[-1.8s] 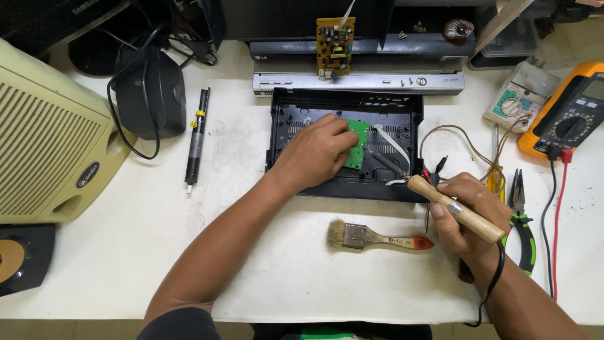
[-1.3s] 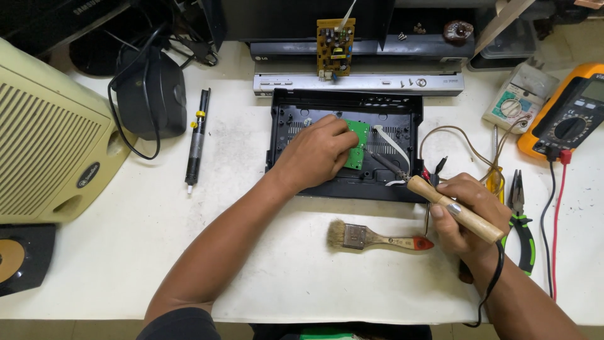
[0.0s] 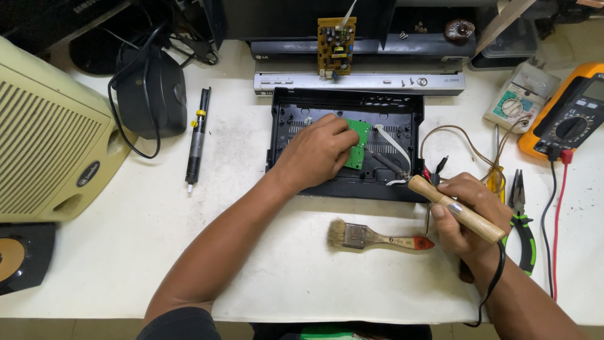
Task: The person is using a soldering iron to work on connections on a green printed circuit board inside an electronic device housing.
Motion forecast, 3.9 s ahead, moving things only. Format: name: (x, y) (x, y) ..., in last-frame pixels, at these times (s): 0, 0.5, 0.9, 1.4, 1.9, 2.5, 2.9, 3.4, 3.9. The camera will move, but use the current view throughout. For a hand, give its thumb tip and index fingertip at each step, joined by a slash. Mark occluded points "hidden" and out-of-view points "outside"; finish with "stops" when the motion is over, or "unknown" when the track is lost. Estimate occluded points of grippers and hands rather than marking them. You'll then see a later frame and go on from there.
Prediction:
blue spool of solder wire: hidden hidden hidden hidden hidden (321, 122) (311, 108) (312, 118) (313, 127)
left hand: (346, 143)/(348, 145) (348, 143)/(349, 145) (347, 143)/(349, 147) (349, 144)/(350, 146) (349, 136)/(352, 132) (329, 126)/(328, 110) (337, 117)/(338, 117) (339, 116)/(343, 113) (329, 114)/(335, 117)
right hand: (441, 201)/(443, 189) (440, 201)/(442, 188) (439, 200)/(442, 189) (441, 201)/(442, 189) (447, 203)/(453, 189) (449, 200)/(458, 182) (448, 201)/(455, 183) stops

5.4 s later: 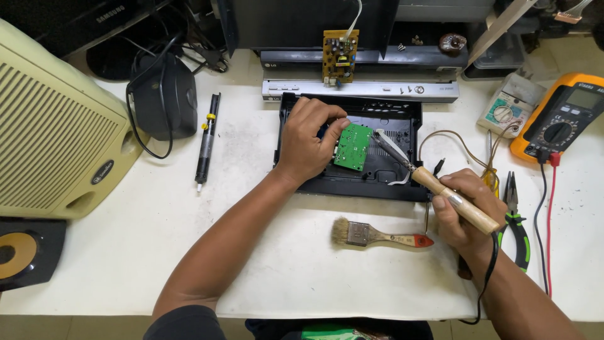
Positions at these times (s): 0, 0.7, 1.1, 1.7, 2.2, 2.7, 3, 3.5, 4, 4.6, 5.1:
soldering iron with wooden handle: (434, 185) (433, 184) (435, 182) (441, 184) (441, 184) (441, 185) (440, 185) (439, 187) (437, 187) (429, 194) (421, 195)
left hand: (346, 119)/(345, 116) (346, 121)/(347, 116) (333, 135)/(342, 110) (340, 145)/(348, 122) (348, 158)/(360, 123) (338, 155)/(360, 121) (337, 147)/(356, 122) (333, 126)/(334, 121) (340, 119)/(341, 111) (342, 130)/(340, 133) (332, 139)/(336, 140)
right hand: (440, 196)/(446, 180) (440, 195)/(445, 179) (443, 192)/(447, 178) (449, 195)/(453, 180) (448, 197)/(454, 181) (448, 196)/(453, 181) (446, 197)/(451, 181) (447, 200)/(451, 185) (445, 200)/(452, 185) (432, 200)/(435, 188) (424, 205)/(428, 191)

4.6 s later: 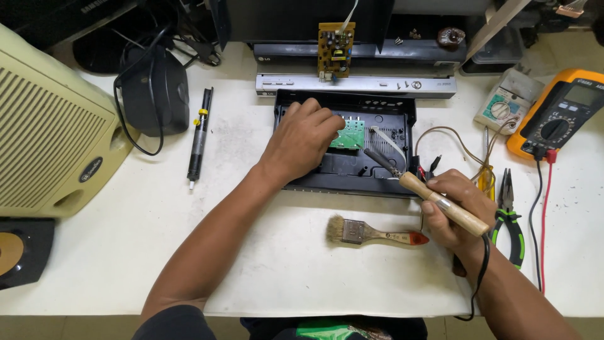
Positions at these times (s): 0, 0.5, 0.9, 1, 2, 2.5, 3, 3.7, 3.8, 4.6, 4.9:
left hand: (337, 127)/(336, 130) (328, 136)/(331, 137) stops
right hand: (428, 199)/(432, 187) (421, 204)/(424, 189) stops

